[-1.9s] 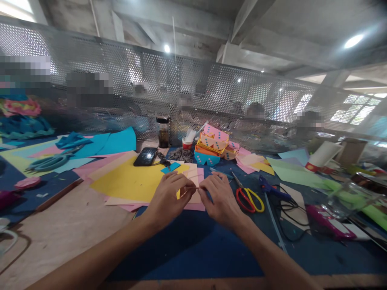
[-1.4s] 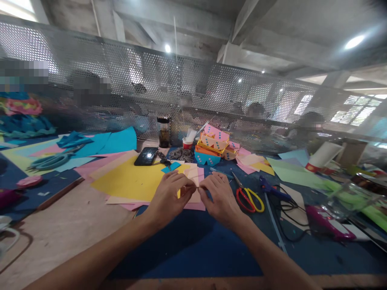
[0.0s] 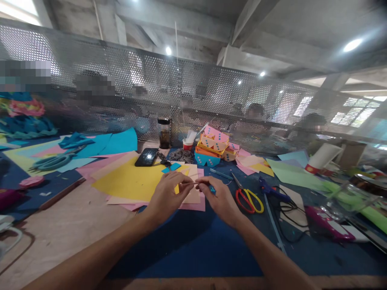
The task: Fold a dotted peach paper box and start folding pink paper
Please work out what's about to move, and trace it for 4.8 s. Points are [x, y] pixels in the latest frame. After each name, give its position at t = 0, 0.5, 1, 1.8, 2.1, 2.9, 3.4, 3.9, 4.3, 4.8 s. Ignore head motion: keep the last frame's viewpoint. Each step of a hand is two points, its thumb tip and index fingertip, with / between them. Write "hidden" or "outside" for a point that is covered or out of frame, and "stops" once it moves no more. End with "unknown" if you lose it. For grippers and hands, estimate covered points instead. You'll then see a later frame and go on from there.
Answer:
peach paper strip: [193, 184] [191, 184] [190, 186] [196, 172] [198, 168] [186, 172] stops
left hand: [193, 183]/[192, 187] [190, 180]/[190, 183] [190, 178]/[193, 171] [180, 172]/[179, 169] [175, 169]/[174, 171] [177, 175]/[175, 176] [178, 177]/[176, 177] unknown
right hand: [201, 184]/[196, 182] [186, 200]/[189, 195] [195, 190]/[194, 194] [213, 171]/[210, 176] [217, 169]/[215, 173] [220, 167]/[217, 168] [277, 195]/[272, 188] [280, 195]/[275, 187] [222, 190]/[211, 184] [219, 190]/[217, 191]

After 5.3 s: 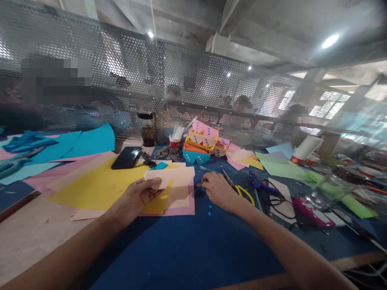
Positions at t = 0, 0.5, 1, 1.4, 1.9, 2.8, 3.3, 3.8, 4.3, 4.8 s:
peach paper strip: [171, 176] [170, 177] [170, 177] [170, 176] [170, 177] [171, 177] [171, 177] [171, 179] [172, 187] [168, 189]
left hand: [161, 180]/[159, 179] [162, 180]/[160, 180] [162, 180]/[158, 179] [162, 181]/[159, 181] [162, 180]/[160, 181] [163, 180]/[161, 180] [163, 180]/[161, 180] [163, 181]/[161, 181] [163, 187]/[158, 182] [150, 183]/[144, 181]
right hand: [204, 187]/[198, 187] [199, 186]/[199, 187] [203, 189]/[199, 190] [207, 194]/[199, 192] [208, 204]/[198, 200] [208, 188]/[203, 187] [203, 187]/[203, 188] [209, 183]/[208, 185] [211, 185]/[211, 187] [214, 187]/[214, 190]

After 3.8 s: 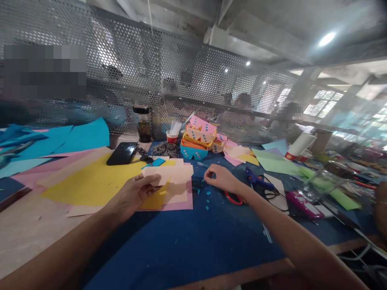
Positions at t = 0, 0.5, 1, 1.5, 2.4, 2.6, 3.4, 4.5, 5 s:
peach paper strip: [169, 174] [170, 182] [165, 184] stops
left hand: [161, 176]/[159, 176] [160, 183]/[156, 178] [147, 179]/[141, 176] [191, 193]/[190, 188] [204, 199]/[206, 200] [202, 199]/[205, 200] [198, 201]/[205, 204] [205, 206]/[208, 209] [208, 209]/[209, 214]
right hand: [207, 179]/[206, 180] [209, 180]/[209, 182] [212, 182]/[212, 185] [206, 189]/[204, 193] [227, 172]/[225, 175] [223, 169]/[223, 172] [211, 178]/[202, 178] [211, 183]/[203, 186] [206, 184]/[195, 185]

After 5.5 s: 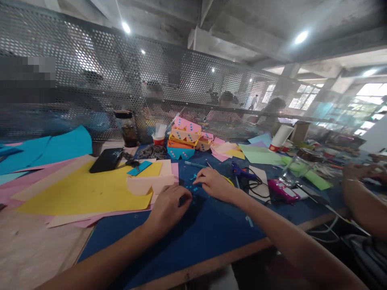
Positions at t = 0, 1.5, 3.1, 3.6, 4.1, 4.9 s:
peach paper strip: [151, 184] [151, 184] [151, 184] [156, 187] [165, 179] [164, 186]
blue hot glue gun: [241, 172] [244, 170] [217, 175] [195, 174] [200, 182] [192, 191]
left hand: [188, 198]/[190, 200] [152, 203]/[158, 201] [127, 186]/[132, 173] [141, 181]/[140, 183] [152, 179]/[154, 178] [151, 182]/[150, 183]
right hand: [203, 181]/[194, 184] [248, 173]/[248, 167] [214, 184]/[210, 178] [193, 183]/[193, 182] [194, 189]/[194, 189] [193, 195]/[197, 201]

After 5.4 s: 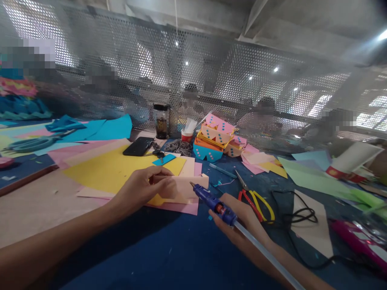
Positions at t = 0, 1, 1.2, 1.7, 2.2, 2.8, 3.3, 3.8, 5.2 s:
blue hot glue gun: [216, 205] [215, 207] [215, 207] [215, 206] [215, 206] [215, 206] [215, 206] [215, 206] [234, 185]
right hand: [216, 213]/[222, 220] [215, 216]/[216, 214] [216, 215]/[217, 213] [216, 215]/[217, 214] [216, 215]/[218, 215] [217, 215]/[219, 215] [217, 215]/[220, 216] [217, 216]/[222, 218] [224, 195]/[221, 197]

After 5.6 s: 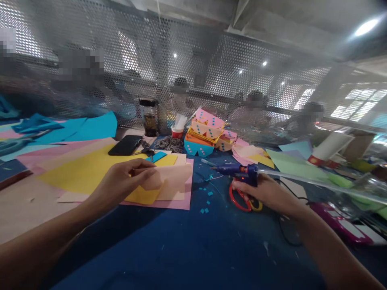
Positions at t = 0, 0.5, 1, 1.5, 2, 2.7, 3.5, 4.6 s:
peach paper strip: [166, 177] [167, 176] [167, 176] [167, 178] [172, 184] [173, 186] stops
blue hot glue gun: [238, 172] [225, 188] [224, 188] [229, 184] [218, 195] [213, 202] [210, 204] [210, 206]
tiny blue paper dot: hidden hidden hidden [199, 182] [182, 181] stops
left hand: [156, 169]/[154, 171] [156, 168]/[153, 170] [155, 169]/[152, 170] [156, 170]/[154, 172] [161, 175]/[160, 177] stops
right hand: [233, 184]/[235, 189] [225, 198]/[231, 205] [222, 198]/[223, 198] [224, 194]/[227, 198] [212, 207]/[216, 207] [216, 209]/[209, 203] [215, 207]/[208, 203] [213, 209]/[208, 205]

